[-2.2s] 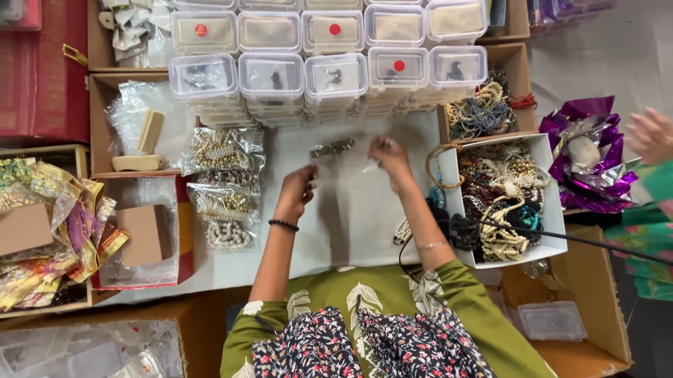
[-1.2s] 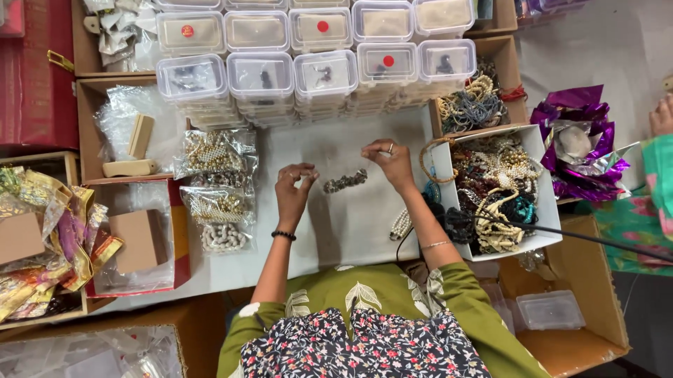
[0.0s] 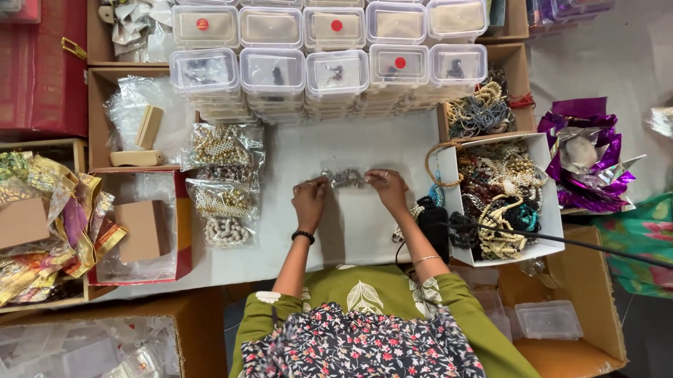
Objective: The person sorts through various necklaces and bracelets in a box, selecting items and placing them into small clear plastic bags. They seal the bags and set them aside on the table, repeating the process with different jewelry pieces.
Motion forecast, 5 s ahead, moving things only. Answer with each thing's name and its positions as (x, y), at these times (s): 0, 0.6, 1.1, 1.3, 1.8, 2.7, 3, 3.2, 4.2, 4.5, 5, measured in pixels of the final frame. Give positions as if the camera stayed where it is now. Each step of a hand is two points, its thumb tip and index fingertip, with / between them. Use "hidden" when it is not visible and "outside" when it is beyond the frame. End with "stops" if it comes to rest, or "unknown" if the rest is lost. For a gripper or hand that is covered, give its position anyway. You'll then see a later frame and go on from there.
clear bag of dark beads: (344, 178) (345, 175) (348, 178) (346, 180) (343, 177) (315, 193) (257, 188) (224, 170) stops
small clear plastic bag: hidden hidden hidden hidden hidden hidden hidden hidden (149, 115) (278, 144) (336, 160)
left hand: (322, 186)/(326, 181) (328, 170)/(319, 169) (326, 171)/(324, 173) (323, 173)/(321, 173) (324, 168)/(324, 168) (304, 206)/(293, 190) (246, 196)/(237, 187) (208, 174)/(199, 166) (149, 116)/(152, 110) (280, 182)/(287, 170) (310, 165)/(313, 162)
right hand: (368, 177)/(367, 174) (363, 174)/(370, 164) (362, 172)/(369, 167) (359, 168)/(366, 165) (362, 165)/(358, 168) (329, 190)/(327, 178) (281, 176)/(278, 172) (251, 162)/(252, 159) (326, 152)/(329, 152) (295, 152)/(285, 150) (357, 162)/(357, 159)

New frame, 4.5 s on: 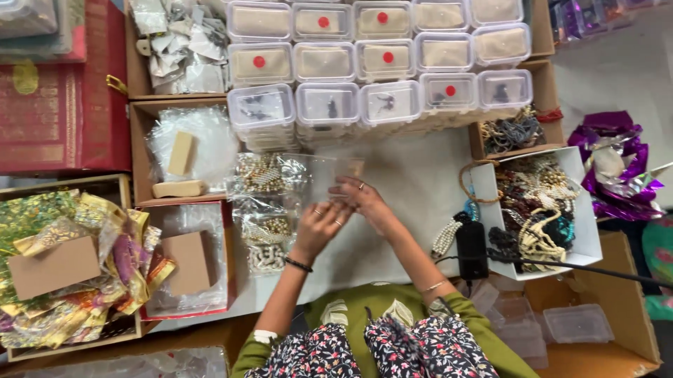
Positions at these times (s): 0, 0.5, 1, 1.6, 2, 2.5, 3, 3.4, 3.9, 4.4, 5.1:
small clear plastic bag: (334, 178) (389, 190) (401, 182) (417, 187) (399, 177) (388, 176) (386, 183) (385, 185) (383, 183) (382, 185) (364, 191)
gold and white bead necklace: hidden hidden hidden hidden hidden hidden hidden hidden hidden (548, 201) outside
white multi-strand pearl necklace: hidden hidden hidden hidden hidden (562, 158) (626, 159) (648, 175) (650, 160) (546, 164) (546, 164)
left hand: (340, 216)/(347, 206) (366, 197)/(366, 193) (405, 201)/(398, 203) (409, 205)/(411, 203) (391, 186)/(390, 190) (388, 206)/(389, 199) (387, 211)/(389, 202) (384, 211)/(385, 204) (385, 212)/(383, 203) (385, 214)/(382, 203) (368, 210)/(368, 199)
right hand: (352, 186)/(338, 182) (409, 191)/(406, 187) (399, 194)/(404, 190) (527, 176)/(522, 173) (563, 174)/(567, 155) (600, 165)/(605, 160) outside outside outside (555, 204)/(556, 206) outside

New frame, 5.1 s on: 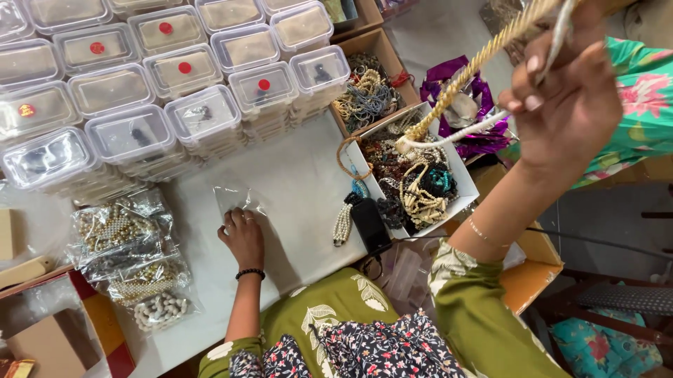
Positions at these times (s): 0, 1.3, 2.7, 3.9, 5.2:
small clear plastic bag: (239, 205) (235, 204) (266, 187) (236, 202) (238, 203)
gold and white bead necklace: (468, 84) (300, 172) (295, 167) (305, 159) (335, 194)
left hand: (249, 222)/(246, 212) (251, 221)/(241, 214) (285, 204)/(284, 201) (247, 221)/(245, 207) (245, 225)/(250, 213)
right hand: (606, 53)/(559, 60) (317, 158)/(306, 160) (307, 157)/(311, 142) (320, 150)/(319, 142) (340, 188)/(333, 171)

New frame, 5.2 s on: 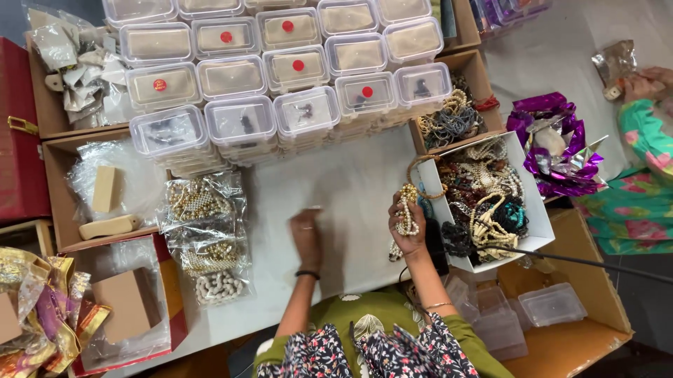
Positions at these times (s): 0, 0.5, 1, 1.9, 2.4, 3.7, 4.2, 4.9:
small clear plastic bag: (309, 200) (314, 194) (315, 188) (322, 189) (318, 189) (291, 195) (293, 199) (314, 202)
gold and white bead necklace: (406, 209) (393, 215) (350, 220) (342, 211) (325, 184) (287, 187) (288, 192) (309, 191)
left hand: (312, 222)/(319, 211) (332, 220)/(334, 208) (335, 202)/(336, 198) (336, 209)/(342, 201) (307, 212)/(311, 215) (297, 229)/(300, 236) (267, 219)/(277, 221) (290, 212)/(291, 208)
right hand: (412, 204)/(407, 186) (396, 210)/(393, 194) (349, 214)/(345, 203) (333, 235)/(336, 211) (331, 238)/(330, 209) (301, 241)/(293, 204) (317, 186)/(324, 183) (340, 194)/(340, 190)

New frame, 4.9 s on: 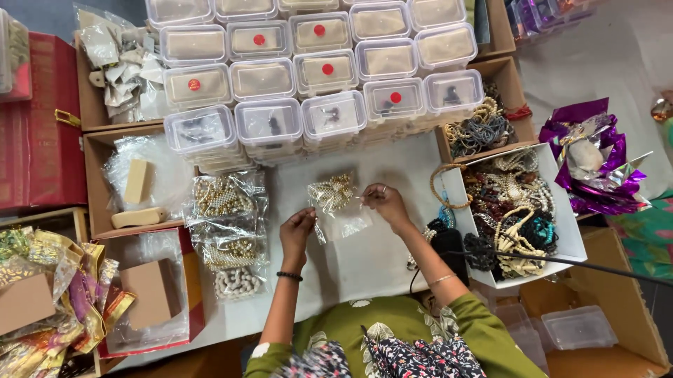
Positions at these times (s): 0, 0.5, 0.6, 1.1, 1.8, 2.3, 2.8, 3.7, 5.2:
small clear plastic bag: (336, 205) (335, 209) (336, 209) (336, 207) (329, 228) (239, 215) (228, 192) stops
gold and white bead necklace: (332, 193) (332, 201) (333, 201) (336, 206) (329, 228) (240, 216) (228, 192) stops
white multi-strand pearl necklace: (515, 163) (515, 163) (515, 163) (515, 163) (515, 163) (515, 163) (515, 163) (515, 163) (525, 149)
small clear plastic bag: hidden hidden hidden hidden hidden hidden hidden (162, 168) (366, 179)
left hand: (312, 214)/(313, 210) (317, 231)/(316, 228) (313, 233)/(318, 226) (316, 220)/(315, 219) (304, 236)/(302, 228) (198, 208)/(203, 215) (181, 181)/(181, 168) (171, 176)/(164, 180) (371, 225)/(364, 203)
right hand: (363, 199)/(363, 195) (367, 219)/(361, 214) (369, 217)/(359, 215) (363, 206)/(361, 203) (350, 220)/(348, 214) (261, 195)/(257, 194) (289, 184)/(284, 180) (353, 218)/(347, 215) (562, 139)/(556, 144)

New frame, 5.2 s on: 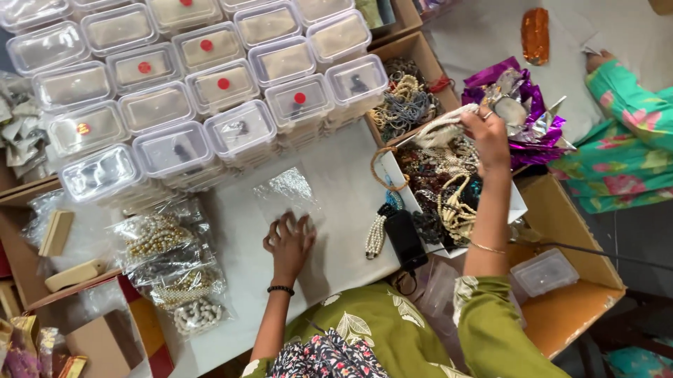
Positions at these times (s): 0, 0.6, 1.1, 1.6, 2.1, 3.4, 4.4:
white multi-strand pearl necklace: (446, 127) (294, 215) (297, 219) (324, 216) (337, 216) (318, 231) (297, 221)
small clear plastic bag: (288, 195) (262, 208) (262, 208) (262, 208) (273, 208) (262, 204) (263, 202)
left hand: (314, 236)/(303, 216) (267, 194)/(296, 186) (284, 205)/(298, 201) (313, 208)/(309, 199) (292, 248)/(291, 235) (295, 228)/(294, 219) (290, 221)/(286, 215)
right hand: (464, 115)/(462, 120) (316, 240)/(313, 230) (298, 201)/(297, 189) (326, 210)/(328, 193) (346, 206)/(340, 195) (322, 218)/(314, 214) (306, 230)/(297, 209)

